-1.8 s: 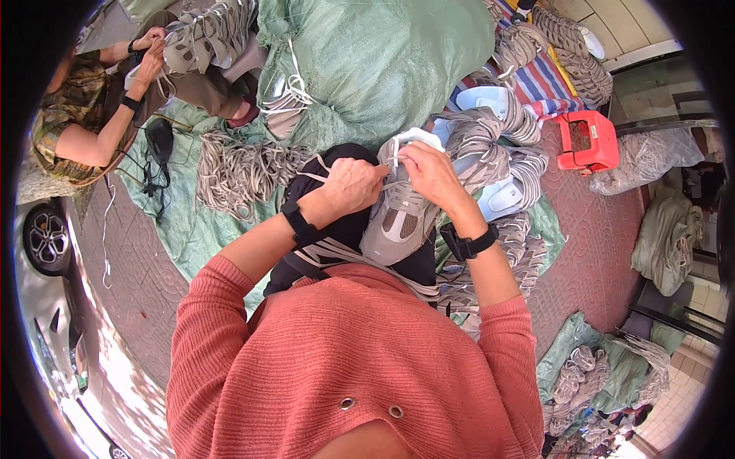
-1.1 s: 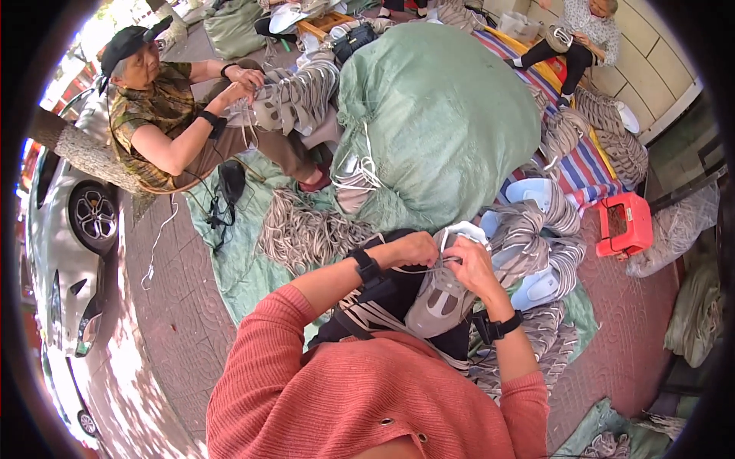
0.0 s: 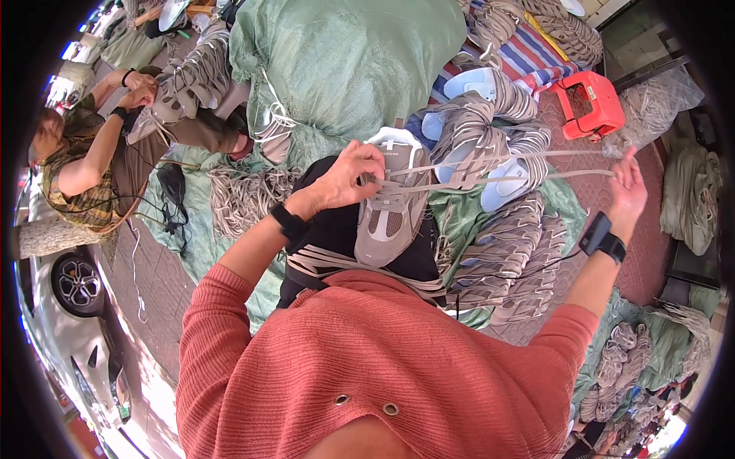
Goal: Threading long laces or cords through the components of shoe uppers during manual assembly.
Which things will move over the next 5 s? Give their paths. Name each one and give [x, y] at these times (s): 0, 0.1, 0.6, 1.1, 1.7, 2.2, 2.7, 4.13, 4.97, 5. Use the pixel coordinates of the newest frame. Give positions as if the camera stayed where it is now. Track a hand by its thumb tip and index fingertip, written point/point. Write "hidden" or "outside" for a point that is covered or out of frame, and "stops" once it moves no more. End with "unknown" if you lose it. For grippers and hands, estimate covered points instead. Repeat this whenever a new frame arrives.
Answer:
flat grey shoelace: [459, 174] [463, 178] [412, 186] [378, 180] [400, 188] [400, 190] [390, 167] [359, 163] [335, 163] [350, 167]
left hand: [370, 188]/[374, 183] [369, 177]/[382, 171] [399, 173]/[399, 166] [292, 178]/[275, 187] [397, 182]/[406, 173] [401, 177]/[404, 172] [232, 77]/[233, 68] [148, 93]/[148, 91] [150, 63]/[150, 80] [142, 74]/[142, 92]
right hand: [631, 165]/[629, 159] [650, 187]/[650, 184] [508, 150]/[500, 145] [418, 189]/[420, 189] [410, 186]/[411, 191] [416, 181]/[428, 164] [427, 176]/[433, 157] [413, 185]/[410, 178] [350, 189]/[351, 183] [354, 193]/[353, 187]

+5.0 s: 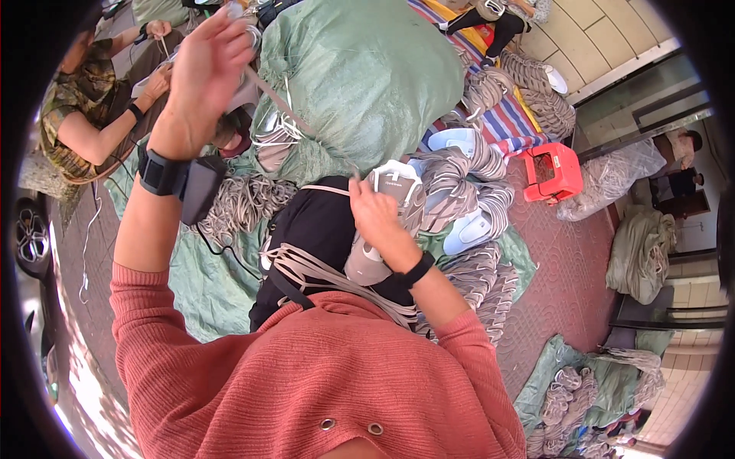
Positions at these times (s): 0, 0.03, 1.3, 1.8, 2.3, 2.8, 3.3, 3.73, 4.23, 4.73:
grey shoe upper with white collar: [386, 223] [385, 224] [378, 222] [371, 225] [382, 222] [382, 222] [382, 222] [382, 222] [364, 219] [364, 219]
flat grey shoelace: [350, 174] [347, 186] [407, 217] [414, 213] [402, 217] [379, 218] [376, 206] [370, 209] [322, 201] [352, 196]
left hand: [225, 16]/[220, 32] [208, 23]/[201, 40] [362, 178]/[345, 184] [361, 214]/[362, 202] [227, 174]/[224, 156] [146, 197]/[155, 188] [314, 211]/[313, 193] [260, 197]/[264, 196] [155, 195]/[157, 189] [319, 171]/[325, 176]
right hand: [344, 206]/[345, 201] [345, 211]/[345, 205] [558, 308]/[558, 301] [517, 292]/[520, 287] [504, 289]/[503, 289] [503, 298]/[505, 294] [442, 193]/[435, 187] [423, 189]/[420, 183] [382, 173]/[382, 166] [378, 178]/[378, 172]

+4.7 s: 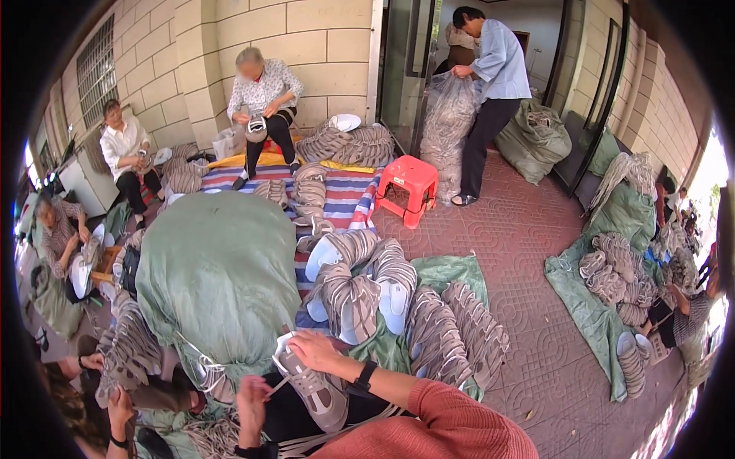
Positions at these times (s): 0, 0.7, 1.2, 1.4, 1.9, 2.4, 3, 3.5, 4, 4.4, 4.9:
flat grey shoelace: [289, 378] [294, 374] [300, 377] [305, 384] [309, 377] [311, 370] [306, 377] [304, 379] stops
left hand: [253, 382]/[261, 381] [280, 374]/[276, 363] [284, 373]/[282, 371] [288, 378]/[286, 369] [289, 370]/[290, 365] [298, 366]/[297, 365] [290, 376]/[290, 372] [289, 371]/[287, 370] [285, 373]/[283, 371] stops
right hand: [293, 350]/[290, 345] [292, 370]/[290, 367] [294, 370]/[288, 363] [299, 365]/[290, 348] [309, 361]/[297, 344] [312, 349]/[299, 333] [305, 363]/[293, 346] [302, 362]/[290, 345] [297, 362]/[287, 347] stops

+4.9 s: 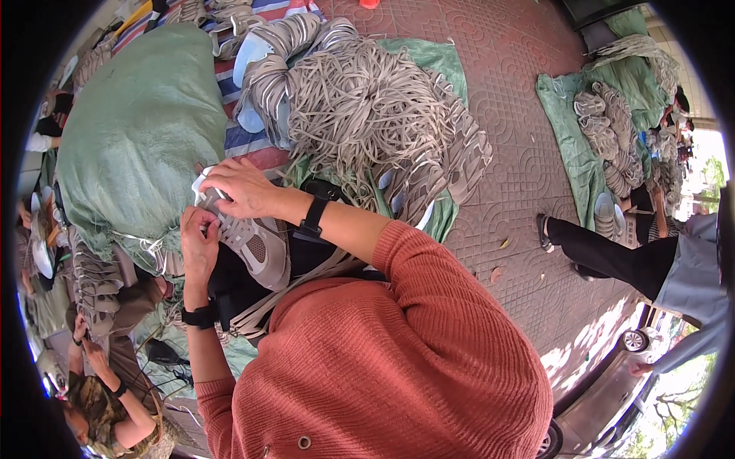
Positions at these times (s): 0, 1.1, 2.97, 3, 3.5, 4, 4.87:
grey shoe upper with white collar: [248, 232] [230, 233] [241, 228] [241, 227] [245, 226] [246, 227] [253, 224]
flat grey shoelace: [233, 227] [225, 218] [229, 218] [227, 218] [235, 212] [236, 212] [236, 221]
left hand: [214, 225]/[210, 222] [191, 236]/[189, 237] [205, 233]/[202, 232] [205, 234]/[202, 232] [220, 221]/[214, 216] [221, 221]/[216, 216] [223, 215]/[217, 212]
right hand: [221, 207]/[204, 191] [413, 161]/[410, 156] [444, 149]/[439, 156] [445, 148]/[439, 156] [335, 181]/[340, 183] [356, 175]/[360, 175] [229, 209]/[226, 203]

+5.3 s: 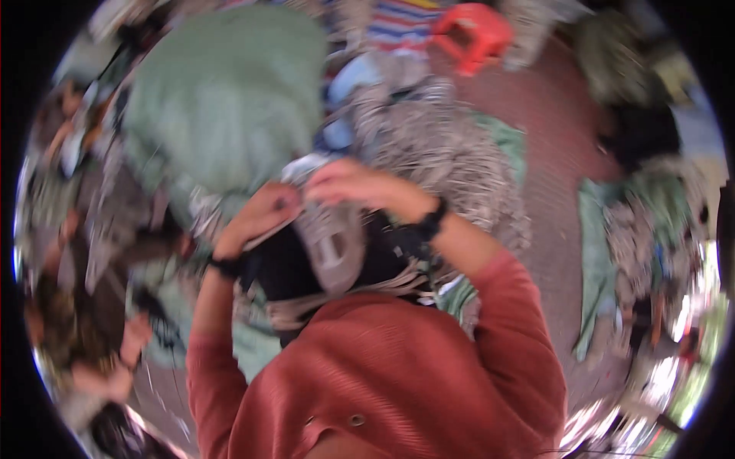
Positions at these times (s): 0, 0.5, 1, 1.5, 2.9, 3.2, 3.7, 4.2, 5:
flat grey shoelace: [312, 210] [314, 207] [380, 159] [346, 189] [325, 204] [334, 207] stops
large bundle of grey laces: [436, 161] [436, 161] [436, 161] [436, 161] [495, 128] [568, 70] [464, 54] [412, 142] [423, 95]
left hand: [296, 211]/[294, 208] [307, 198]/[308, 192] [319, 194]/[319, 190] [306, 208]/[299, 205] [301, 207]/[292, 202] [363, 120]/[365, 98] [419, 19]/[456, 18] [399, 74]/[423, 77] [381, 118]/[398, 71]
right hand: [309, 196]/[306, 196] [321, 189]/[330, 188] [571, 65]/[565, 44] [522, 125]/[517, 122] [555, 101]/[539, 92] [641, 49]/[627, 32] [557, 20]/[532, 7] [466, 110]/[461, 88] [474, 132]/[499, 67]

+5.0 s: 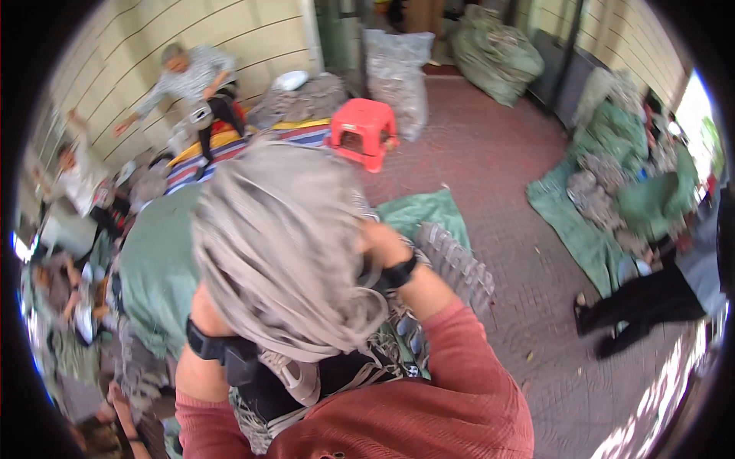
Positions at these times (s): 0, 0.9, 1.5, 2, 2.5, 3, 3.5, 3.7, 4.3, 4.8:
grey shoe upper with white collar: [293, 369] [293, 369] [293, 369] [293, 369] [288, 355] [310, 340] [305, 345] [309, 345] [314, 343] [338, 329]
large bundle of grey laces: [287, 247] [378, 160] [296, 173] [274, 176] [331, 118] [464, 105] [451, 135] [438, 126] [440, 111] [383, 128]
left hand: [249, 291]/[244, 254] [243, 297]/[253, 296] [315, 260]/[260, 205] [258, 309]/[249, 288] [265, 348]/[242, 323] [278, 323]/[248, 311] [290, 338]/[260, 320] [294, 339]/[258, 321] [274, 322]/[245, 294] [332, 319]/[297, 284]
right hand: [332, 255]/[326, 186] [425, 88]/[407, 88] [392, 23]/[389, 10] [285, 34]/outside [387, 3]/[365, 5] [518, 38]/[501, 38] [504, 56]/[485, 53] [497, 39]/[474, 33] [497, 37]/[469, 30] [442, 25]/[426, 21]

